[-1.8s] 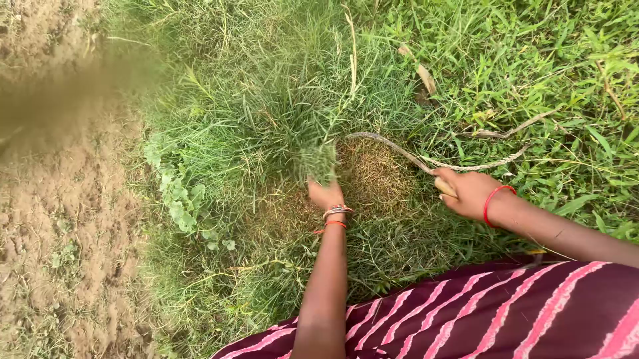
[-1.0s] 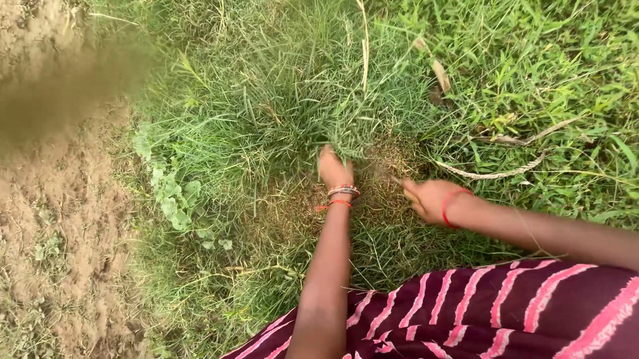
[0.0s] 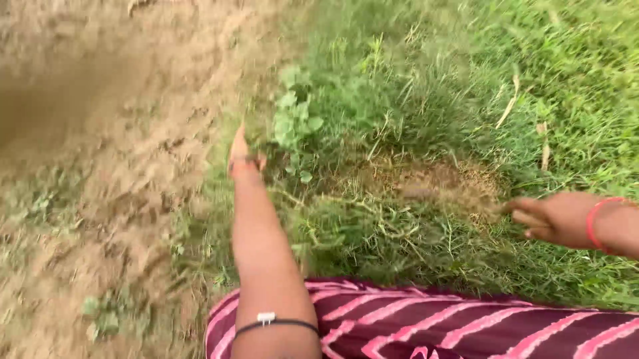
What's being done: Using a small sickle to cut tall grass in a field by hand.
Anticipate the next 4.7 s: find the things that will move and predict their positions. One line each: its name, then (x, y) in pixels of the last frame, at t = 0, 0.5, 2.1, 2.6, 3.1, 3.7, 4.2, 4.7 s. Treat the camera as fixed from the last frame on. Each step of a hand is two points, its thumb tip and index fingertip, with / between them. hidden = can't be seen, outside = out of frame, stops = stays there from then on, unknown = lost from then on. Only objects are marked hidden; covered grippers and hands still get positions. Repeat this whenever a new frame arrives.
curved sickle with wooden handle: (471, 200) (467, 164) (454, 200) (454, 200) (454, 200) (450, 208) (479, 173) (447, 172)
left hand: (241, 122)/(260, 126) (390, 160)/(394, 163) (367, 180)/(346, 181) (369, 180)/(348, 181) (368, 178)/(348, 180) (398, 163)/(394, 161) (412, 175)/(402, 169) (418, 163)/(388, 155)
right hand: (524, 231)/(512, 206) (509, 203)/(489, 181) unknown

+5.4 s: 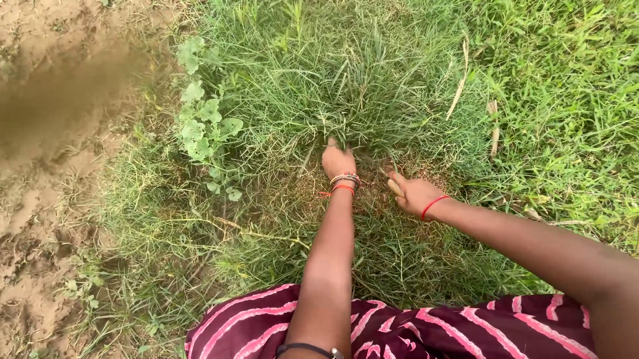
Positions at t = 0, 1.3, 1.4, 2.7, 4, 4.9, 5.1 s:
curved sickle with wooden handle: (380, 170) (373, 171) (373, 172) (359, 184) (367, 190) (408, 190) (447, 179)
handful of green grass: hidden hidden hidden (322, 158) (328, 166) (313, 143) (364, 156)
left hand: (345, 145)/(338, 143) (353, 164)/(316, 160) (354, 168)/(317, 155) (329, 163)/(319, 159) (327, 180)/(323, 173) (329, 147)/(335, 154) (367, 169)/(361, 174)
right hand: (400, 200)/(391, 177) (396, 200)/(385, 176) (395, 201)/(383, 178) (379, 209)/(367, 188) (392, 216)/(380, 197) (454, 218)/(433, 200) (499, 207)/(474, 187)

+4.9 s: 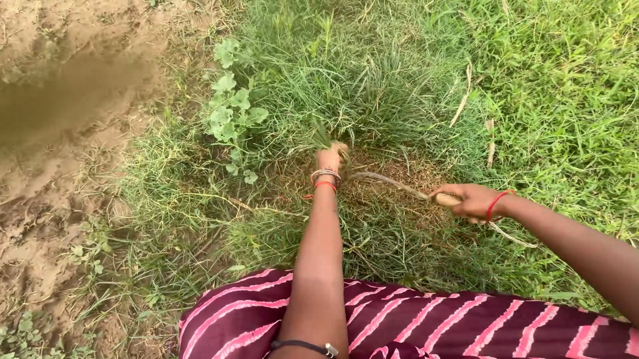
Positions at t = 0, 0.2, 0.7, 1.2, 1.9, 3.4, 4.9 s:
curved sickle with wooden handle: (409, 189) (445, 183) (438, 175) (444, 163) (435, 161) (412, 174) (412, 153)
handful of green grass: (324, 140) (369, 160) (356, 146) (370, 146) (333, 136) (320, 140) (317, 148)
left hand: (339, 145)/(344, 152) (371, 173)/(364, 178) (357, 154)/(349, 139) (380, 152)/(383, 157) (342, 151)/(338, 156) (336, 147)/(325, 154) (330, 156)/(327, 162)
right hand: (451, 214)/(432, 198) (492, 207)/(469, 190) (477, 205)/(459, 186) (481, 190)/(467, 175) (466, 192)/(460, 179) (441, 212)/(431, 188) (433, 192)/(428, 166)

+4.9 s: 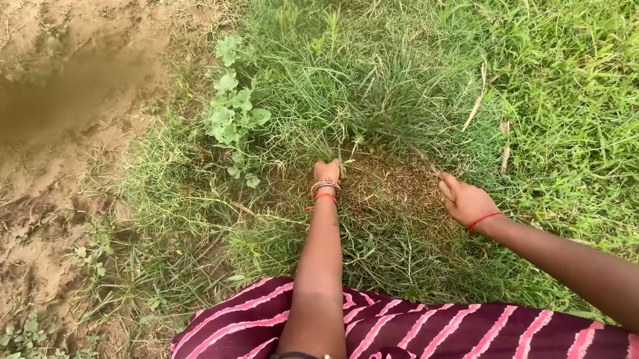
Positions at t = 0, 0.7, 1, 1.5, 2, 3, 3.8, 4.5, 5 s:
curved sickle with wooden handle: (423, 159) (391, 159) (392, 164) (407, 176) (378, 157) (383, 174) (353, 159) (376, 187) (374, 153)
handful of green grass: (323, 150) (348, 132) (349, 132) (311, 134) (312, 144) (289, 143) (308, 151) (277, 156) (307, 149)
left hand: (337, 158)/(333, 164) (365, 142)/(335, 136) (351, 139)/(340, 133) (321, 145)/(315, 144) (330, 150)/(308, 155) (307, 138)/(299, 146) (327, 155)/(300, 162) (286, 165)/(283, 166) (323, 157)/(322, 160)
right hand: (444, 200)/(439, 173) (415, 182)/(402, 166) (412, 194)/(403, 175) (437, 217)/(432, 199) (398, 184)/(394, 171) (410, 207)/(406, 193) (375, 188)/(362, 164) (406, 215)/(396, 195) (407, 188)/(387, 157)

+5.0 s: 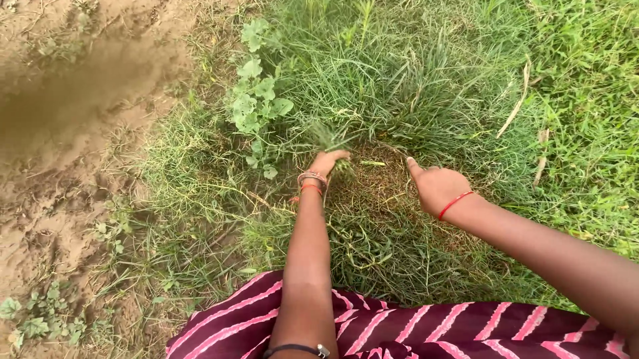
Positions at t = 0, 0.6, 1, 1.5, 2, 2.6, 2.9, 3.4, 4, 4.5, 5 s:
curved sickle with wooden handle: (398, 152) (371, 161) (364, 170) (398, 162) (384, 147) (369, 159) (371, 196) (427, 152) (388, 163) (397, 190) (398, 148)
handful of green grass: (326, 141) (307, 157) (323, 146) (287, 159) (312, 149) (325, 144) (285, 150) (326, 140) (348, 132) (298, 141) (300, 154)
left hand: (343, 151)/(342, 154) (328, 154)/(319, 172) (336, 156)/(329, 154) (306, 151)/(303, 162) (329, 151)/(315, 162) (333, 156)/(327, 159) (301, 150)/(298, 159) (350, 146)/(338, 150) (359, 146)/(347, 149) (321, 135)/(317, 140) (314, 149)/(318, 164)
right hand: (431, 191)/(411, 157) (384, 186)/(373, 164) (377, 198)/(371, 178) (429, 199)/(416, 172) (398, 175)/(390, 150) (381, 188)/(376, 162) (405, 219)/(399, 207) (457, 187)/(453, 166) (406, 187)/(403, 167) (428, 227)/(420, 205) (419, 184)/(419, 167)

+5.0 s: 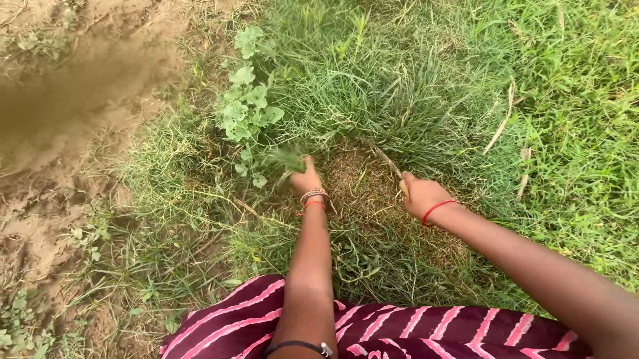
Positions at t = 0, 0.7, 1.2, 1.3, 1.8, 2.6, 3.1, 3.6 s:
curved sickle with wooden handle: (386, 160) (371, 161) (373, 173) (379, 177) (397, 164) (361, 173) (367, 196) (374, 187)
handful of green grass: (289, 162) (325, 139) (326, 137) (326, 137) (291, 162) (314, 145) (248, 190) (57, 91)
left hand: (303, 156)/(307, 172) (338, 150)/(326, 150) (340, 148)/(329, 150) (337, 149)/(327, 152) (309, 162)/(294, 175) (330, 155)/(322, 158) (268, 182)/(273, 194) (91, 72)/(104, 80)
right hand: (406, 195)/(407, 179) (384, 187)/(383, 176) (393, 208)/(394, 195) (402, 218)/(403, 203) (423, 204)/(420, 179) (384, 202)/(376, 182) (398, 224)/(396, 215) (402, 208)/(408, 204)

